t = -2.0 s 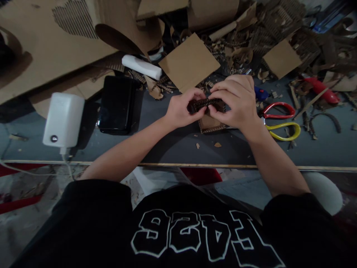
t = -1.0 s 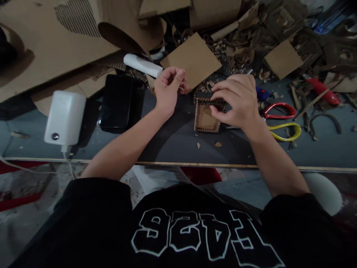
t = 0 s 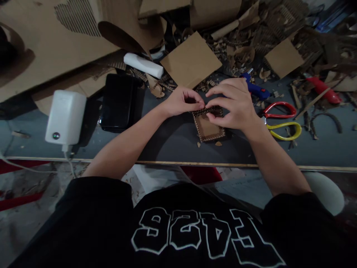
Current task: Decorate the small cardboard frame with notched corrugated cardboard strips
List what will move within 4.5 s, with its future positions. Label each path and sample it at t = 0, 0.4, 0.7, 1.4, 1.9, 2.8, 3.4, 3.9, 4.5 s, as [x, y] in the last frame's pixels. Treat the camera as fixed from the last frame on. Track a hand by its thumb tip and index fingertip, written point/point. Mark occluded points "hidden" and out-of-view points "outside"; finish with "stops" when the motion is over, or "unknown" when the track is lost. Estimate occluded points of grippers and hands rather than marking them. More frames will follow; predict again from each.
small square cardboard frame: [209, 124] [206, 119] [204, 112] [206, 114] [206, 114] [205, 112] [206, 111] [205, 110] [202, 116]
left hand: [207, 109]/[203, 109] [192, 76]/[193, 89] [199, 85]/[198, 88] [208, 108]/[211, 90] [206, 103]/[207, 96] [206, 102]/[207, 92] [205, 101]/[205, 93] [188, 81]/[189, 78] [192, 76]/[191, 79]
right hand: [208, 108]/[206, 109] [209, 106]/[207, 106] [211, 99]/[212, 98] [209, 100]/[207, 97] [208, 101]/[206, 96] [213, 97]/[208, 94] [212, 97]/[207, 93] [213, 97]/[207, 94] [216, 96]/[212, 89]

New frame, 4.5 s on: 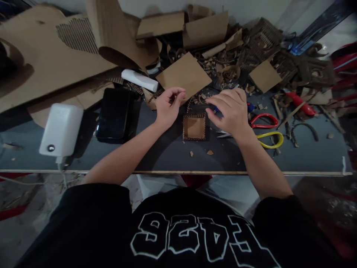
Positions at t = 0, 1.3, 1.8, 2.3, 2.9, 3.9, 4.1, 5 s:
small square cardboard frame: [195, 127] [195, 127] [195, 127] [195, 127] [199, 125] [206, 121] stops
blue hot glue gun: [218, 110] [218, 110] [218, 110] [218, 110] [218, 110] [250, 78] [243, 89] [235, 98]
red and yellow handled scissors: [254, 133] [254, 133] [254, 133] [254, 133] [250, 132] [265, 132] stops

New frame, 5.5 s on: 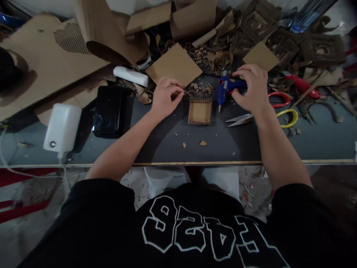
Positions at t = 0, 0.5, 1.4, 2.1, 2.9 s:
flat square cardboard piece: [174, 69] [174, 69] [174, 69] [174, 69] [166, 44]
thin cardboard strip: [187, 93] [198, 99] [201, 105] [183, 76] hidden
left hand: [182, 93]/[182, 94] [192, 101]/[189, 102] [194, 106]/[190, 107] [168, 85]/[167, 80] [165, 79]/[156, 67]
right hand: [228, 88]/[228, 75] [206, 101]/[203, 99] [210, 107]/[205, 110] [211, 102]/[207, 101] [221, 91]/[215, 88]

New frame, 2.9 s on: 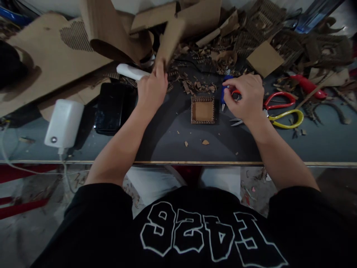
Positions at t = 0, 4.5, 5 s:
flat square cardboard piece: [170, 42] [284, 68] [284, 68]
right hand: [225, 89]/[219, 87] [248, 79]/[248, 68] [240, 89]/[245, 62]

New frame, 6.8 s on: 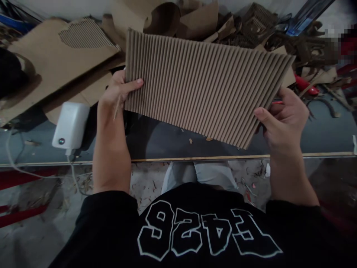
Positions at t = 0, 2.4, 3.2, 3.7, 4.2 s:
red and yellow handled scissors: hidden [260, 112] [283, 115] [274, 127] hidden
large corrugated cardboard sheet: [201, 88] [181, 112] [189, 99] [192, 97] [190, 105]
left hand: [143, 81]/[142, 78] [184, 86]/[174, 91] [169, 86]/[173, 84] [169, 86]/[174, 86] [174, 92]/[176, 91]
right hand: [253, 115]/[268, 85] [274, 105]/[266, 97] [274, 129]/[281, 124] [292, 138]/[265, 140] unknown

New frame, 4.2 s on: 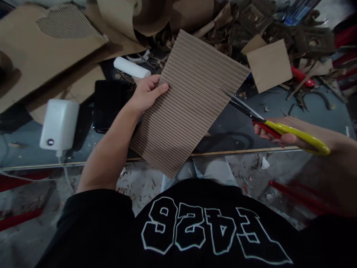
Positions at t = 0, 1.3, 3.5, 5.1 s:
red and yellow handled scissors: hidden [250, 123] [247, 117] [240, 114]
left hand: [169, 87]/[172, 86] [170, 88]/[173, 87] [167, 87]/[176, 85] [169, 88]/[175, 93]

